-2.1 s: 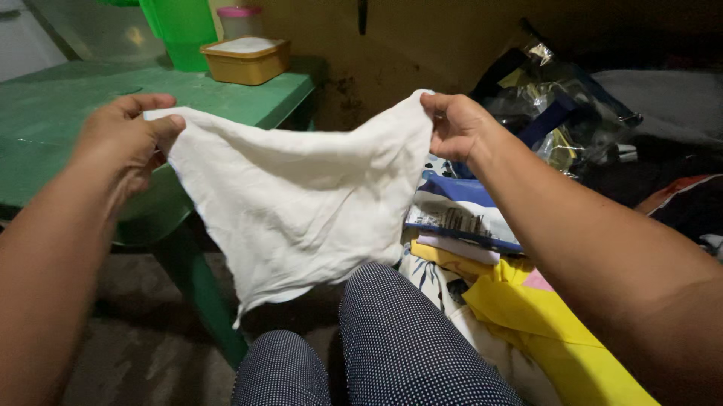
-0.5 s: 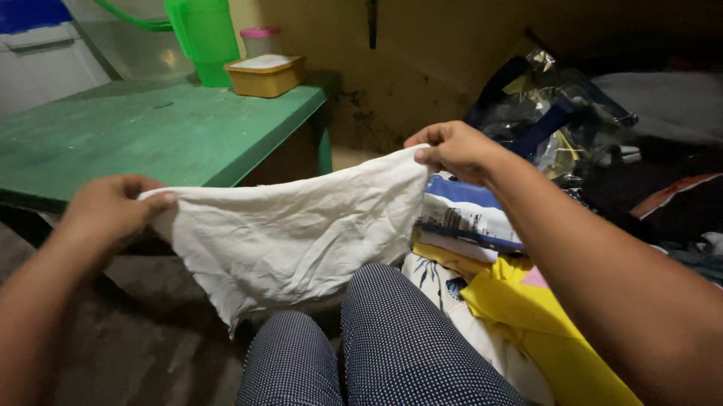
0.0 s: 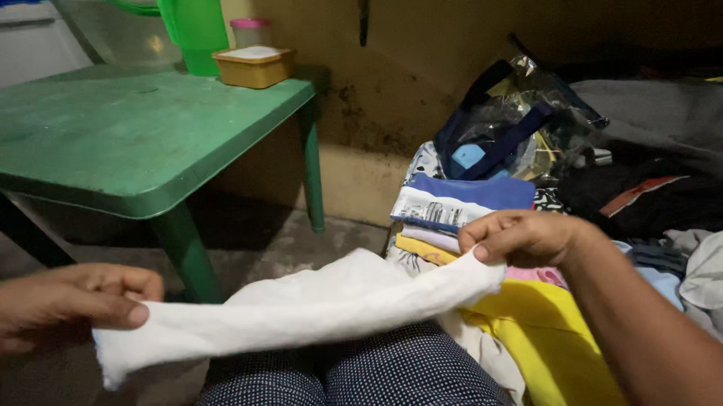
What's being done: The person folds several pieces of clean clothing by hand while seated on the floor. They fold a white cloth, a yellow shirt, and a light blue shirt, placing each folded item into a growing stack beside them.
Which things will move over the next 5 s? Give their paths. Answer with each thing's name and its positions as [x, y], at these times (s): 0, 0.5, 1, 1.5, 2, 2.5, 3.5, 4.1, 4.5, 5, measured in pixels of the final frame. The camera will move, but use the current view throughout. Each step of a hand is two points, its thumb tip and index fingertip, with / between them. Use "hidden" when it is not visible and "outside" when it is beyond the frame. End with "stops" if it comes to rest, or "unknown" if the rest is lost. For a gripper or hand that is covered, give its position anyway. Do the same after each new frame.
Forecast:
white cloth: [305, 307] [305, 298] [306, 322] [297, 310] [303, 313] [291, 220] [328, 248] [321, 168] [364, 265] [386, 269]
left hand: [138, 312]/[137, 313] [191, 300]/[215, 309] [191, 305]/[209, 319] [179, 327]/[183, 341] [224, 315]/[219, 345] [193, 236]/[195, 214] [314, 211]/[342, 211] [305, 112]/[310, 116] [344, 281]/[315, 237] [348, 302]/[345, 284]
right hand: [477, 256]/[466, 263] [397, 234]/[380, 254] [407, 261]/[394, 263] [406, 273]/[416, 278] [388, 266]/[396, 285] [391, 204]/[396, 179] [357, 153]/[360, 131] [366, 110]/[365, 93] [413, 257]/[405, 248] [435, 284]/[435, 282]

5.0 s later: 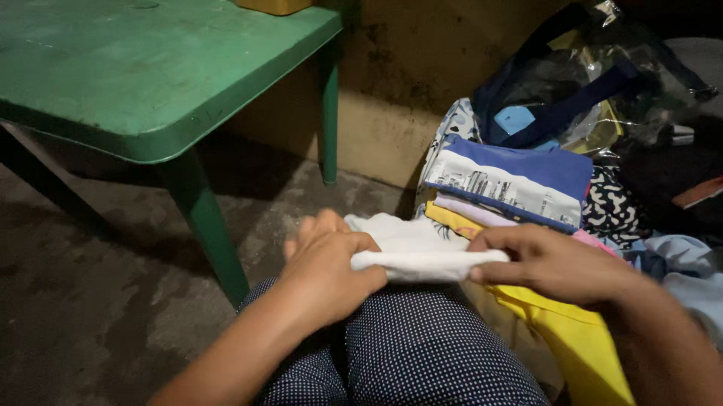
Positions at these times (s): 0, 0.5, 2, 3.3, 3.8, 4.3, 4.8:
white cloth: [416, 250] [411, 255] [440, 204] [506, 293] [506, 285] [517, 252] [495, 276]
left hand: [370, 283]/[366, 261] [377, 241]/[383, 237] [419, 186]/[431, 183] [480, 278]/[488, 284] [476, 270]/[486, 269] [482, 239]/[491, 244] [450, 282]/[424, 250]
right hand: [473, 273]/[471, 269] [451, 216]/[440, 221] [501, 257]/[517, 234] [539, 323]/[558, 290] [543, 317]/[556, 285] [545, 315]/[533, 277] [552, 313]/[554, 271]

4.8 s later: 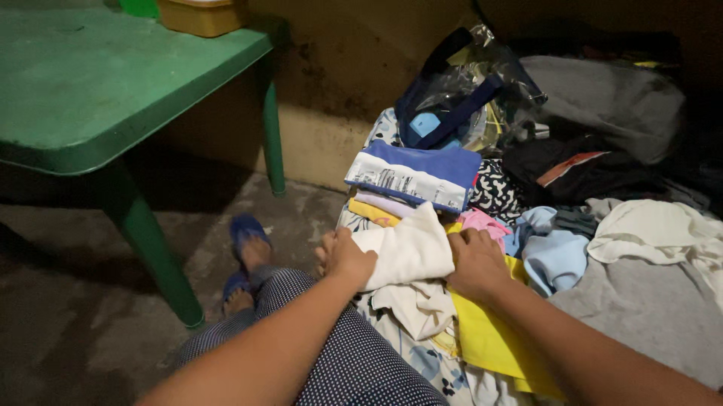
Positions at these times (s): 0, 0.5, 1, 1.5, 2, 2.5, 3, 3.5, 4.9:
white cloth: [407, 250] [392, 250] [365, 247] stops
yellow shirt: [495, 338] [495, 338] [495, 338] [488, 323] [495, 282] [467, 305] [478, 305] [449, 327] [465, 322]
light blue garment: [554, 256] [554, 256] [554, 256] [554, 256] [554, 256] [554, 256] [554, 256] [554, 256] [619, 242]
left hand: [370, 259]/[349, 234] [384, 294]/[374, 266] [378, 295]/[370, 267] [388, 300]/[386, 255] [416, 296]/[411, 263] [418, 233]/[437, 232] [483, 221]/[509, 225] [467, 274]/[463, 240] [485, 270]/[492, 260]
right hand: [447, 274]/[448, 241] [442, 282]/[446, 258] [430, 282]/[438, 259] [466, 261]/[474, 246] [501, 200]/[510, 200] [442, 237]/[438, 234] [471, 258]/[470, 238] [466, 242]/[456, 227] [535, 229]/[541, 231]

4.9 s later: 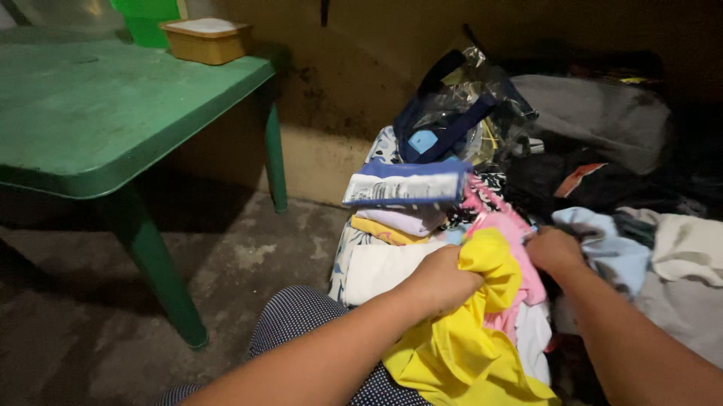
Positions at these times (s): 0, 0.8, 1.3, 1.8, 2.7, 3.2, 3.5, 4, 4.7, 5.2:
yellow shirt: [465, 333] [454, 316] [451, 326] [449, 329] [432, 330] [383, 313] [376, 316] [384, 299] [406, 302] [411, 310]
pink clip hanger: hidden [510, 158] [508, 194] [509, 192] [492, 199] [436, 150] [413, 165] [406, 106] [463, 102] [460, 126]
pink underwear: [514, 254] [521, 250] [517, 258] [511, 253] [483, 242] [410, 185] [391, 203] [386, 153] [461, 177] [460, 197]
light blue garment: [610, 250] [633, 257] [615, 253] [600, 342] stops
pale mint cloth: hidden hidden [562, 390] [562, 390] [562, 390] [571, 346] [547, 343] [547, 259] [593, 322] [593, 322]
white frayed rag: [533, 338] [524, 342] [524, 347] [516, 344] [505, 333] [461, 272] [448, 275] [458, 211] [526, 239] [517, 253]
left hand: [483, 281]/[489, 271] [497, 189]/[494, 209] [499, 198]/[493, 210] [496, 196]/[492, 202] [459, 179]/[458, 179] [367, 125]/[370, 123] [343, 151]/[347, 151] [321, 103]/[341, 120] [405, 124]/[428, 132] [400, 140]/[423, 147]
right hand: [529, 238]/[535, 241] [541, 205]/[535, 192] [544, 234]/[553, 211] [543, 219]/[531, 183] [528, 234]/[532, 226] [556, 297]/[555, 291] [540, 228]/[523, 239] [586, 140]/[569, 152] [692, 100]/[636, 111] [614, 150]/[598, 141]

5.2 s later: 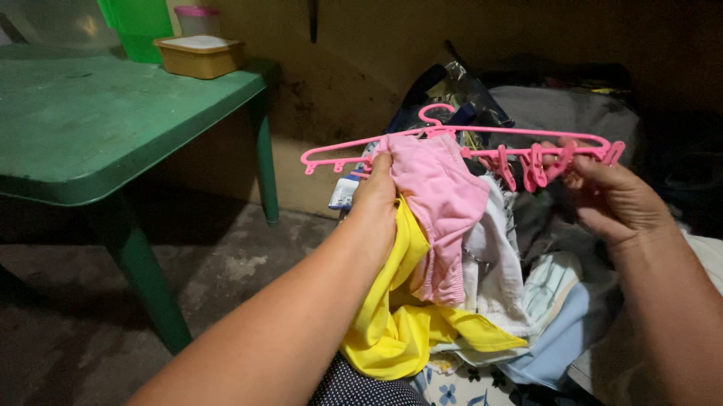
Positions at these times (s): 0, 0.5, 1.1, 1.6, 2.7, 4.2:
yellow shirt: [395, 310] [399, 306] [414, 307] [419, 300] [424, 295] [398, 294]
pink clip hanger: [441, 135] [455, 132] [476, 135] [486, 139] [534, 113] [426, 170]
pink underwear: [443, 203] [458, 203] [479, 216] [489, 217] [531, 205] [538, 294]
white frayed rag: [495, 254] [503, 262] [522, 268] [524, 273] [548, 274] [498, 289]
left hand: [385, 148]/[407, 155] [404, 145]/[410, 148] [429, 158]/[436, 165] [441, 158]/[450, 168] [486, 144]/[492, 141] [413, 158]/[426, 165]
right hand: [582, 156]/[568, 149] [575, 154]/[572, 164] [627, 137]/[623, 143] [622, 142]/[606, 151] [618, 129]/[608, 138] [597, 237]/[607, 229]

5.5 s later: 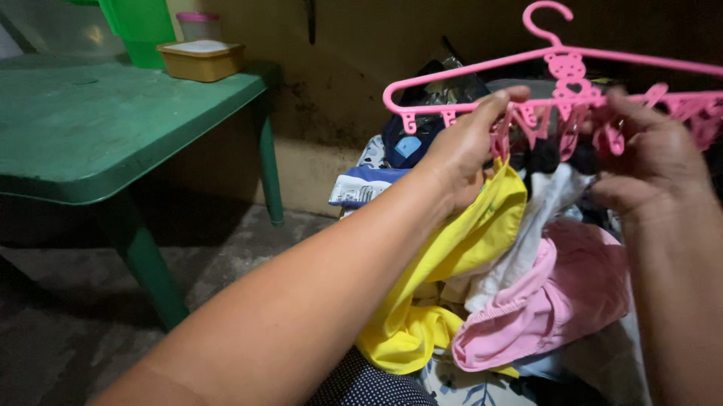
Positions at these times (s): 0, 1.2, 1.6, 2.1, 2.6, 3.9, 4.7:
yellow shirt: [435, 271] [432, 283] [425, 286] [419, 298] [435, 291] [378, 306] [378, 306]
pink clip hanger: [567, 81] [570, 108] [576, 116] [592, 116] [559, 186] [295, 131] [88, 121]
white and gray socks with black cuffs: [531, 220] [500, 255] [493, 256] [493, 281] [493, 229] stops
left hand: [501, 100]/[527, 96] [497, 121]/[508, 134] [498, 132]/[507, 149] [511, 217]/[504, 218] [509, 212]/[498, 206] [260, 169]/[269, 172] [91, 134]/[97, 137]
right hand: [622, 88]/[606, 99] [555, 132]/[546, 138] [533, 142]/[524, 146] [555, 146]/[553, 147] [503, 175]/[500, 183] [304, 158]/[308, 168] [228, 160]/[236, 167]

